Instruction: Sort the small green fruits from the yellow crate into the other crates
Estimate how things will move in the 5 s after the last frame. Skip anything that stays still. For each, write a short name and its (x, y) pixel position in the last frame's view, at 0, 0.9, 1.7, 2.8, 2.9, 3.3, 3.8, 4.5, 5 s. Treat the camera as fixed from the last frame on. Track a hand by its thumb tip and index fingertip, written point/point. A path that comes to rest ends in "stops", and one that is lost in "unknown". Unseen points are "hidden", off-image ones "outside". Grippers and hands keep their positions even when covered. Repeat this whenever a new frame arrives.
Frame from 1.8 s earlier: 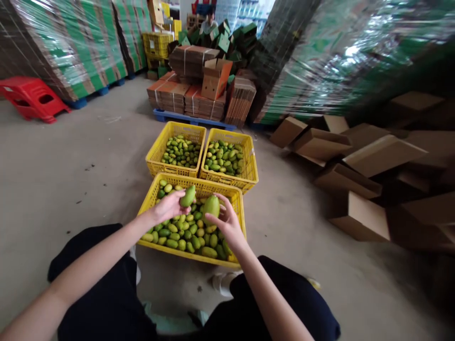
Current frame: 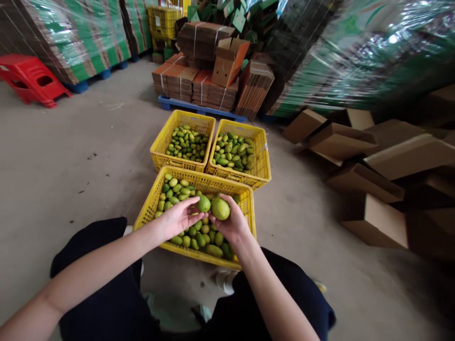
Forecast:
small dark green mango: (203, 204) (207, 196) (184, 195) (182, 198) (182, 199) (187, 196) (188, 198) (198, 199) (196, 201)
large light green mango: (220, 208) (226, 192) (218, 200) (216, 213) (219, 214) (215, 208) (214, 207) (215, 210) (210, 209)
left hand: (199, 199)/(203, 201) (208, 206)/(205, 184) (191, 182)/(195, 193) (186, 188)/(192, 192) (185, 191)/(191, 193) (186, 191)/(190, 192) (187, 189)/(196, 195) (199, 195)/(199, 188) (198, 216)/(196, 192)
right hand: (217, 193)/(216, 197) (219, 204)/(232, 180) (229, 188)/(213, 193) (223, 193)/(213, 195) (223, 195)/(213, 194) (215, 202)/(212, 201) (223, 193)/(206, 210) (218, 205)/(218, 193) (206, 215)/(214, 200)

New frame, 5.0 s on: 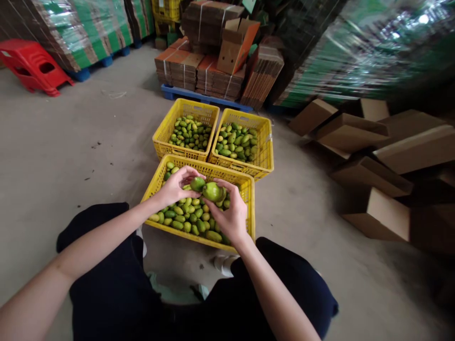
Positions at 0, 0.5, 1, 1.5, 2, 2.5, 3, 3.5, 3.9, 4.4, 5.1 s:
small dark green mango: (198, 184) (200, 181) (203, 179) (185, 178) (191, 186) (190, 186) (198, 175) (204, 180) (189, 181) (185, 170) (208, 170)
large light green mango: (212, 191) (215, 186) (219, 185) (219, 193) (217, 192) (217, 191) (219, 188) (223, 186) (223, 186) (227, 178) (238, 182)
left hand: (200, 199)/(198, 176) (198, 193)/(199, 171) (196, 181)/(201, 172) (192, 165)/(193, 174) (195, 172)/(200, 176) (190, 173)/(199, 177) (200, 176)/(197, 167) (204, 191)/(201, 172) (191, 172)/(203, 170) (186, 159)/(192, 151) (209, 163)/(214, 155)
right hand: (207, 197)/(216, 183) (211, 194)/(217, 179) (226, 183)/(222, 180) (221, 173)/(215, 183) (219, 176)/(210, 183) (220, 181)/(211, 179) (218, 183)/(220, 172) (210, 191)/(225, 178) (227, 173)/(218, 167) (239, 163)/(231, 159) (248, 167)/(246, 165)

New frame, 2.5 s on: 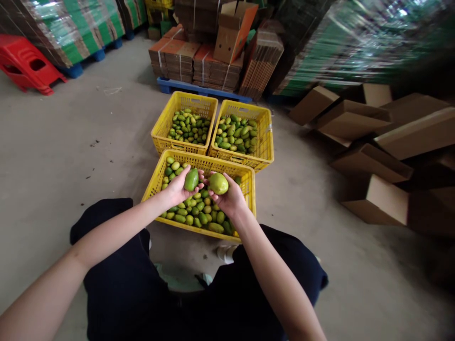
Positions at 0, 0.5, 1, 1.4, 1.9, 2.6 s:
small dark green mango: (191, 180) (199, 169) (205, 173) (190, 175) (186, 164) (208, 164)
large light green mango: (218, 184) (220, 181) (224, 178) (224, 178) (228, 171) (238, 175)
left hand: (191, 168)/(200, 171) (200, 170)/(197, 162) (205, 184)/(202, 166) (192, 166)/(204, 163) (186, 153)/(192, 145) (209, 156)/(214, 148)
right hand: (221, 174)/(211, 173) (219, 176)/(220, 165) (212, 184)/(226, 171) (228, 165)/(218, 160) (240, 156)/(231, 152) (248, 159)/(246, 157)

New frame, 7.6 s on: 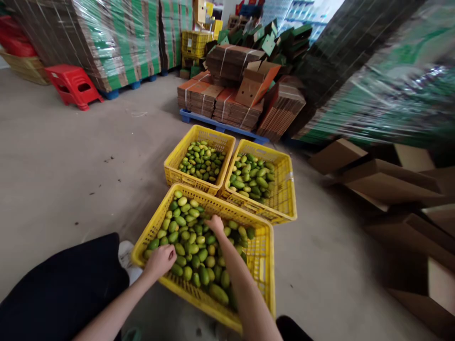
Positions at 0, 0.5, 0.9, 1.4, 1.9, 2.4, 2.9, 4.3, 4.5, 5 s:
oval green mango: hidden (256, 319) (246, 325) (250, 276) (261, 270) (276, 275) (277, 266) (244, 262) (245, 269) (240, 260)
yellow-green mango: hidden hidden hidden (227, 221) (233, 252) (250, 257) (242, 244) (206, 235) (208, 238) (210, 236)
left hand: (174, 253)/(175, 259) (190, 221)/(195, 217) (202, 220)/(202, 213) (233, 236)/(232, 214) (240, 268)/(227, 237) (251, 267)/(248, 243) (245, 253)/(235, 231) (207, 214)/(213, 224) (215, 214)/(214, 224) (214, 214)/(220, 228)
right hand: (206, 220)/(209, 220) outside/(255, 301) outside/(239, 309) (242, 290)/(248, 263) (252, 274)/(262, 255) (261, 276)/(271, 256) (274, 274)/(279, 249) (251, 239)/(239, 245) (243, 250)/(243, 251) (248, 238)/(236, 243)

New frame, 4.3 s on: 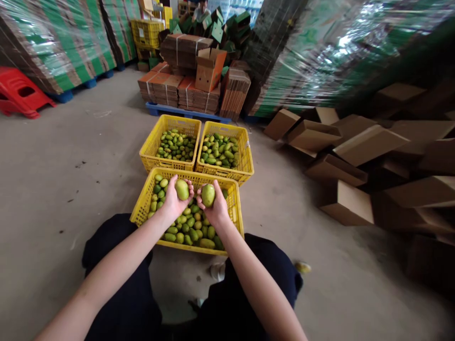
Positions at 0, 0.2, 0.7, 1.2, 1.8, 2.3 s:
oval green mango: (208, 195) (208, 197) (207, 196) (208, 195) (219, 188) (213, 180)
yellow-green mango: (182, 189) (183, 189) (184, 188) (185, 187) (191, 181) (199, 178)
left hand: (180, 176)/(185, 179) (185, 171)/(185, 178) (185, 172)/(190, 180) (181, 177)/(192, 175) (189, 174)/(195, 171) (199, 187)/(194, 168)
right hand: (210, 179)/(205, 187) (204, 184)/(207, 188) (209, 179)/(203, 187) (211, 185)/(208, 186) (223, 180)/(216, 182) (208, 188)/(219, 176)

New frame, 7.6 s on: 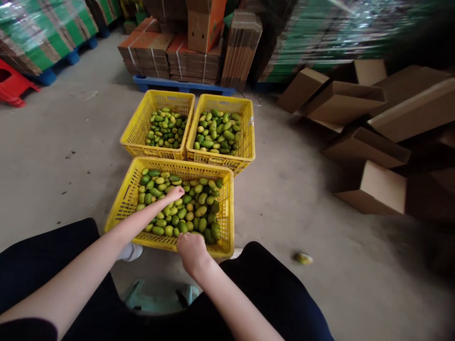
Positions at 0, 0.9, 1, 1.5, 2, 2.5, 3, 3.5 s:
small yellowish mango: hidden (213, 205) (201, 212) (157, 188) (158, 175) (151, 171) (160, 179) (155, 166)
plump pale green mango: hidden hidden hidden (192, 201) (179, 182) (171, 180) (183, 187) (184, 172)
left hand: (189, 189)/(189, 187) (210, 208)/(209, 205) (202, 212)/(200, 210) (157, 203)/(164, 183) (160, 187)/(162, 165) (153, 181)/(154, 160) (155, 164)/(163, 184) (160, 182)/(157, 153)
right hand: (186, 249)/(180, 246) (189, 255)/(184, 252) (192, 250)/(187, 242) (182, 212)/(188, 194) (171, 189)/(178, 169) (158, 188)/(170, 167) (181, 169)/(173, 181) (166, 179)/(195, 165)

